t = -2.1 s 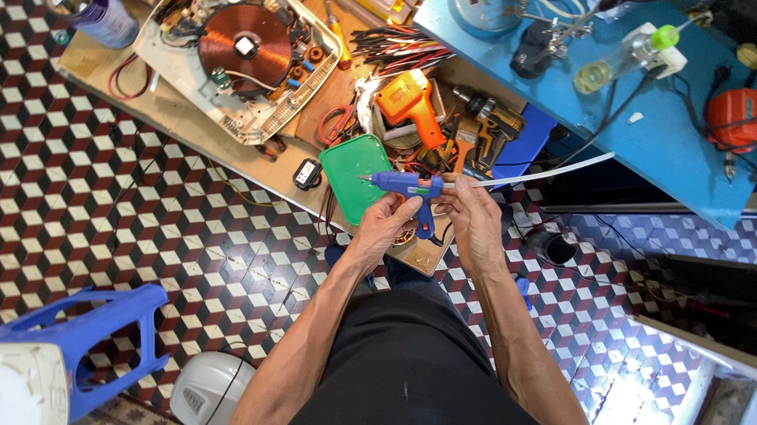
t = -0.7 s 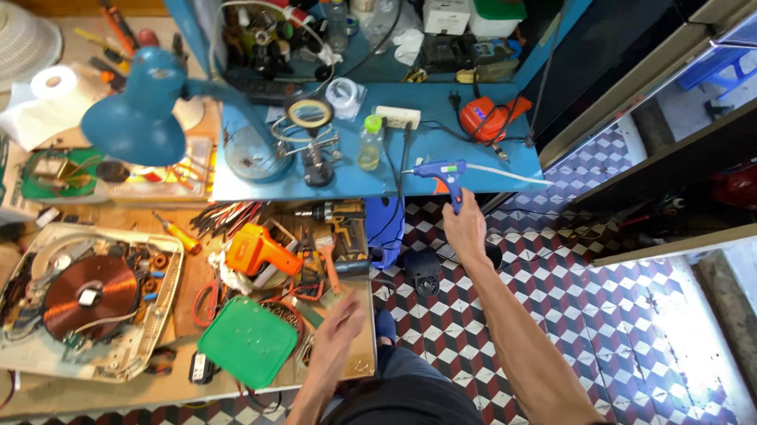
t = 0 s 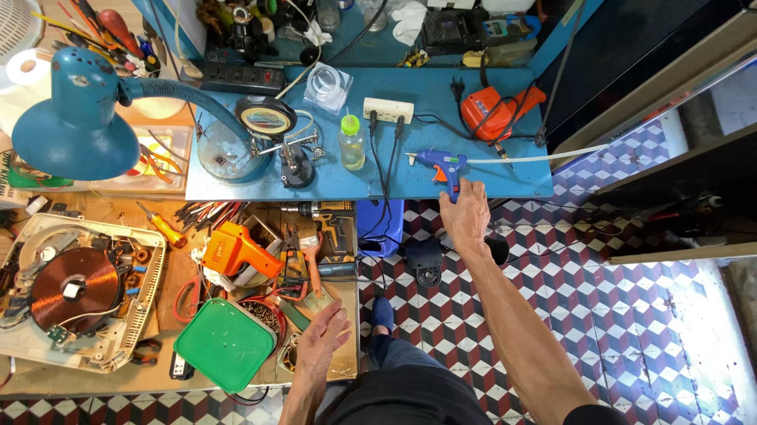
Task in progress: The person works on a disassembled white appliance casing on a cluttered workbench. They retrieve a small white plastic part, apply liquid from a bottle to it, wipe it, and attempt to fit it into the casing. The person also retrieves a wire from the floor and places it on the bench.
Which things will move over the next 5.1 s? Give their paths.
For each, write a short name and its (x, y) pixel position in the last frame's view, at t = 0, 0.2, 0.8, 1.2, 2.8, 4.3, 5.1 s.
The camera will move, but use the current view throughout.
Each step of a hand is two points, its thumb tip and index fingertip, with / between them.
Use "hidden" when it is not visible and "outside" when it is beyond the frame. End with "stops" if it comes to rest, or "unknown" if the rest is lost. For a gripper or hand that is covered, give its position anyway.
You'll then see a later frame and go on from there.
blue hot glue gun: (445, 164) (448, 159) (453, 134) (452, 137) hidden hidden hidden
left hand: (340, 315)/(340, 307) (339, 320)/(341, 312) (335, 326)/(336, 316) (321, 355)/(322, 342) outside outside outside
right hand: (443, 194)/(460, 181) (444, 187)/(461, 174) (411, 148)/(417, 154) (431, 151)/(434, 152) (264, 343)/(274, 336) outside outside

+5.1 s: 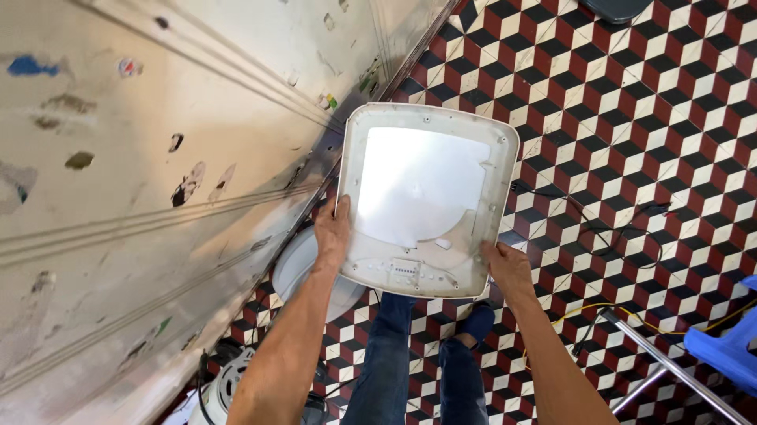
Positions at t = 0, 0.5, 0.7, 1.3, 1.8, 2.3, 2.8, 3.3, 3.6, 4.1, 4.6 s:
white appliance casing cover: (426, 198) (530, 253) (640, 339) outside outside outside outside outside outside outside outside
left hand: (344, 199)/(341, 199) (432, 253)/(423, 240) (528, 322)/(512, 301) outside outside outside outside outside outside outside outside
right hand: (483, 244)/(479, 258) (570, 326)/(559, 345) (648, 417)/outside outside outside outside outside outside outside outside outside

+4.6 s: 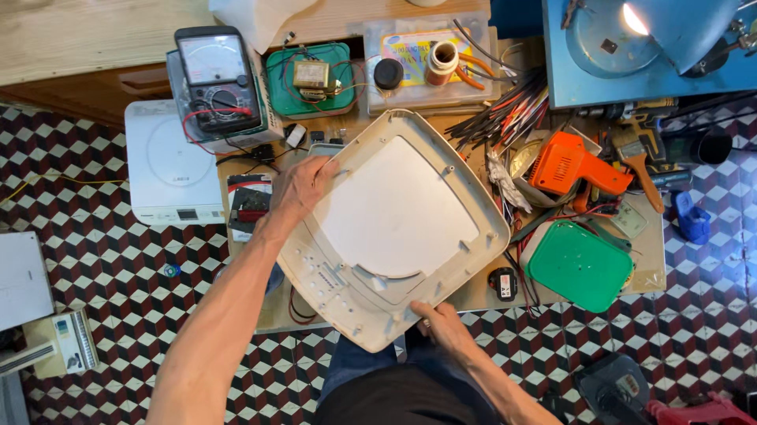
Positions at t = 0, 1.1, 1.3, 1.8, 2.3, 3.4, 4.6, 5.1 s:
white appliance casing cover: (390, 227) (367, 231) stops
small white plastic part: hidden hidden hidden (430, 252) (396, 251) (391, 238) (401, 229) (399, 225)
left hand: (333, 168)/(332, 165) (388, 226)/(391, 210) (414, 263)/(411, 233) (425, 262)/(428, 239) (382, 250)/(392, 245) (379, 237)/(388, 236) (387, 235)/(396, 227) (386, 229)/(391, 221)
right hand: (415, 304)/(416, 322) (448, 274)/(442, 259) (437, 249)/(433, 226) (443, 244)/(432, 219) (435, 249)/(423, 241) (444, 255)/(434, 247) (440, 258)/(426, 252) (439, 254)/(426, 249)

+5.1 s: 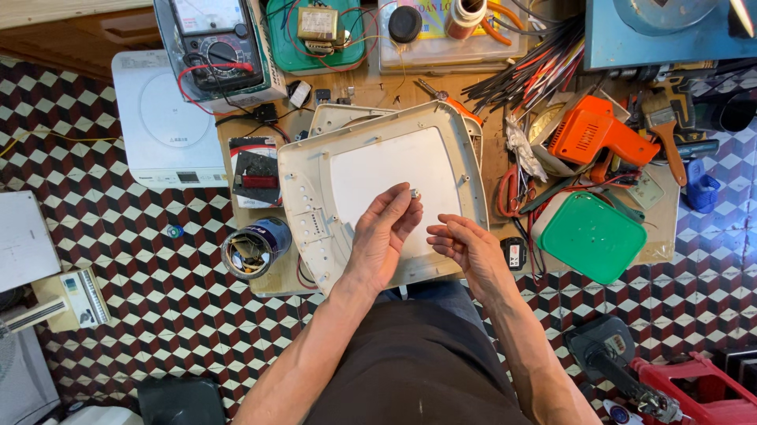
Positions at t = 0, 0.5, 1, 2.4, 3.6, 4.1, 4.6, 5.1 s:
white appliance casing cover: (382, 195) (387, 178) (392, 160) (400, 156) (399, 161) (395, 164) (399, 182) (392, 190)
small white plastic part: (414, 194) (416, 85) (446, 47) (477, 32) (477, 34) (477, 58) stops
left hand: (400, 197)/(405, 189) (405, 129)/(394, 116) (414, 114)/(408, 104) (417, 113)/(417, 88) (416, 112)/(414, 101) (411, 121)/(410, 98) (412, 126)/(416, 102) (423, 143)/(423, 121)
right hand: (455, 223)/(442, 217) (483, 167)/(486, 158) (455, 144)/(468, 131) (456, 139)/(468, 127) (454, 142)/(466, 128) (466, 142)/(466, 128) (482, 171)/(483, 157) (474, 177)/(476, 164)

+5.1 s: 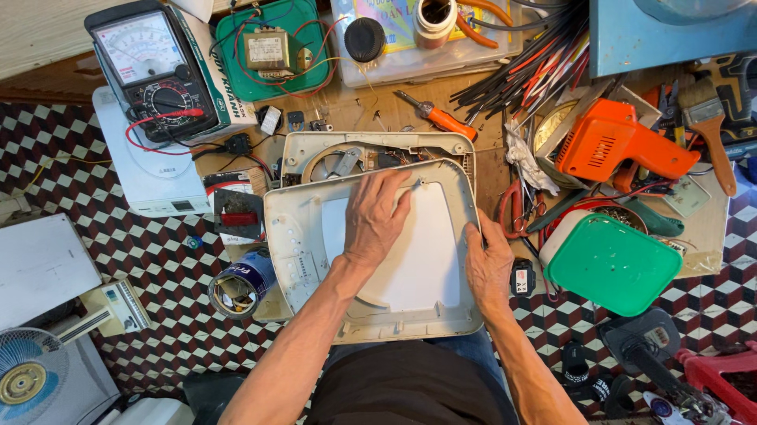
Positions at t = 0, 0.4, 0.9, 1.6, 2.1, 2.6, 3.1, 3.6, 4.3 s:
small white plastic part: (420, 185) (429, 184) (429, 180) (429, 184) (422, 188) (440, 190) hidden hidden hidden
left hand: (406, 196)/(404, 173) (430, 191)/(423, 178) (426, 188)/(423, 178) (426, 190)/(424, 183) (423, 198)/(420, 173) (461, 292)/(463, 284) (640, 394)/(676, 398) outside outside
right hand: (471, 227)/(475, 209) (469, 225)/(481, 208) (466, 225)/(479, 206) (466, 229)/(481, 208) (496, 269)/(529, 242) (524, 332)/(518, 323) outside/(678, 403) outside outside

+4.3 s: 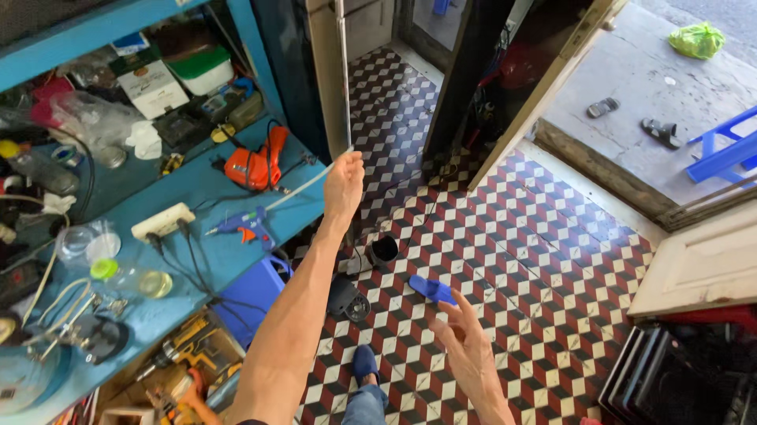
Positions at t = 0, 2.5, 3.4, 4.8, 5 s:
black refrigerator door: (390, 118) (471, 80) (531, 61) (529, 13) (522, 16)
left hand: (361, 166)/(362, 155) (416, 44)/(407, 61) (506, 53)/(498, 40) outside/(435, 3) outside
right hand: (439, 323)/(456, 293) (545, 179)/(533, 177) (543, 132)/(527, 134) (498, 111)/(513, 97) (500, 90)/(514, 81)

